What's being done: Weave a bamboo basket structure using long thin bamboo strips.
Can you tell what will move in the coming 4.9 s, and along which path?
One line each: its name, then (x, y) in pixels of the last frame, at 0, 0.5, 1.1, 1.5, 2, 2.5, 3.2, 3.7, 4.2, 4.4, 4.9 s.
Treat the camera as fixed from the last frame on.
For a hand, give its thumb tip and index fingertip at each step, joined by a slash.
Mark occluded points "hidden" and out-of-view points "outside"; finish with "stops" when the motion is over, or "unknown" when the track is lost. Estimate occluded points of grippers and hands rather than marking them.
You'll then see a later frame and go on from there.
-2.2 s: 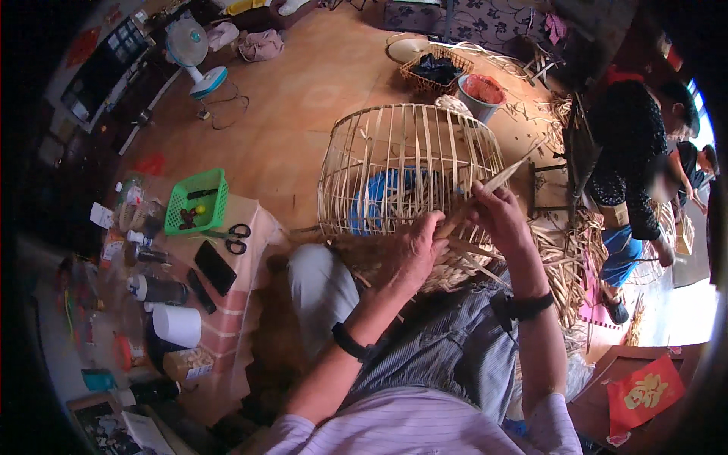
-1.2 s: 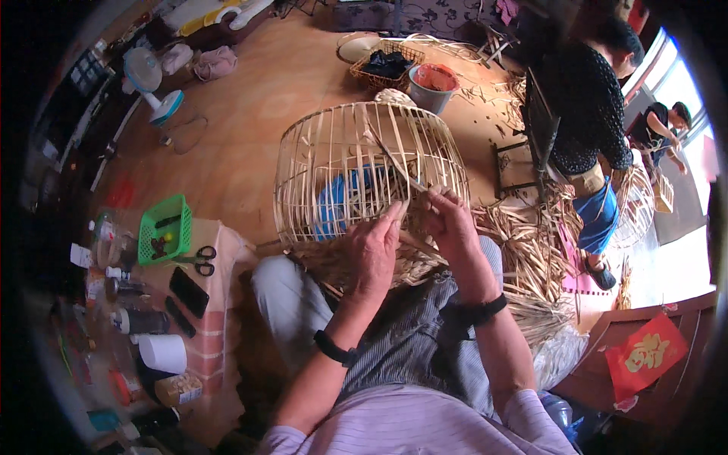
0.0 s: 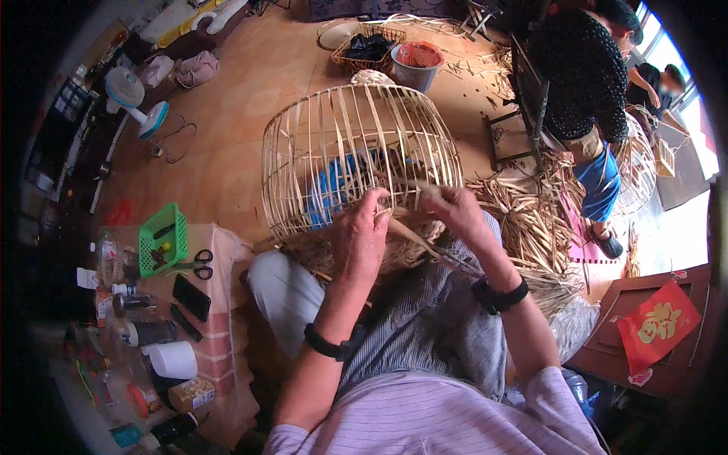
tan weaving strip: (415, 185) (430, 222) (453, 220) (450, 225) (434, 222) (423, 219) (421, 221) (413, 232) (415, 240) (390, 246) (379, 259)
tan weaving strip: (421, 241) (433, 254) (422, 246) (460, 208) (446, 138) (382, 138) (415, 173) (421, 214) (414, 195) (399, 197) (379, 227)
left hand: (388, 214)/(382, 194) (373, 208)/(377, 189) (379, 228)/(394, 203) (400, 228)/(399, 209) (397, 216)/(391, 203) (390, 210)/(388, 202) (395, 200)/(385, 198) (399, 217)/(392, 210) (402, 212)/(391, 218) (375, 213)/(367, 224) (335, 217)/(339, 209)
right hand: (426, 189)/(430, 208) (485, 200)/(468, 220) (444, 261)/(437, 268) (537, 202)/(513, 220) (427, 143)/(421, 153) (393, 155)/(399, 154) (432, 180)/(431, 177) (430, 237)/(435, 230) (422, 216)/(426, 220) (405, 215)/(403, 218) (404, 215)/(402, 228)

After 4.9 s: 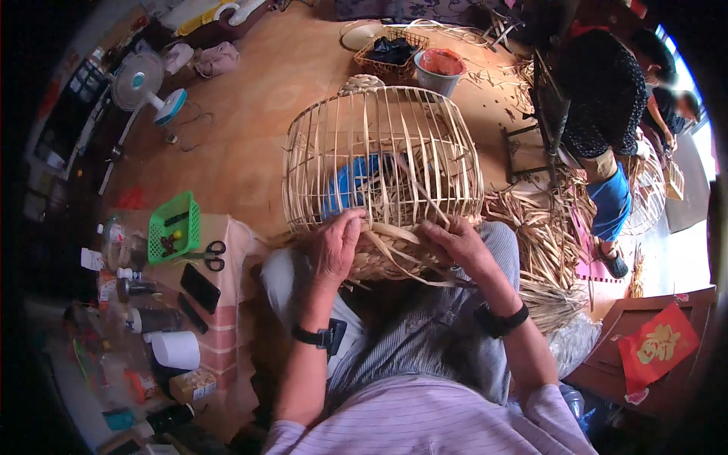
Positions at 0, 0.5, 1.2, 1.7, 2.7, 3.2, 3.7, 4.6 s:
round bamboo basket frame: (381, 180) (396, 181) (391, 181) (387, 179) (392, 178) (401, 178) (390, 181) (378, 180)
tan weaving strip: (398, 264) (411, 285) (370, 291) (359, 295) (383, 290) (417, 292) (431, 287) (384, 247)
tan weaving strip: (400, 232) (435, 236) (405, 228) (392, 227) (418, 227) (432, 229) (443, 231) (438, 225)
long tan weaving strip: hidden hidden hidden (466, 317) (540, 282) (532, 271) (567, 241) (421, 268)
left hand: (358, 219)/(362, 211) (347, 253)/(344, 218) (329, 248)/(323, 216) (320, 244)/(315, 215) (329, 250)/(325, 216) (352, 255)/(355, 220) (341, 233)/(344, 217) (363, 230)/(369, 212)
right hand: (426, 222)/(423, 235) (549, 233)/(539, 239) (482, 346)/(485, 345) (480, 326)/(482, 320) (537, 290)/(535, 293) (552, 276)/(549, 274) (556, 265)/(560, 261) (420, 281)/(433, 254)

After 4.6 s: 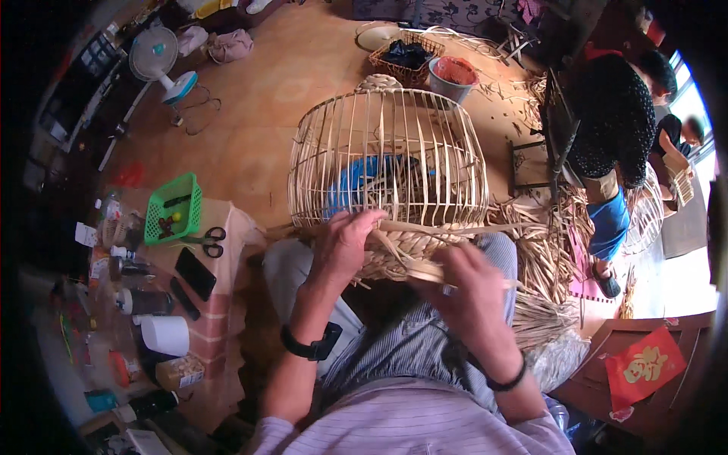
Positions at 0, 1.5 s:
long tan weaving strip: (428, 271) (392, 171)
left hand: (370, 228)/(377, 211) (384, 213)/(377, 218)
right hand: (425, 283)/(441, 258) (391, 159)/(393, 161)

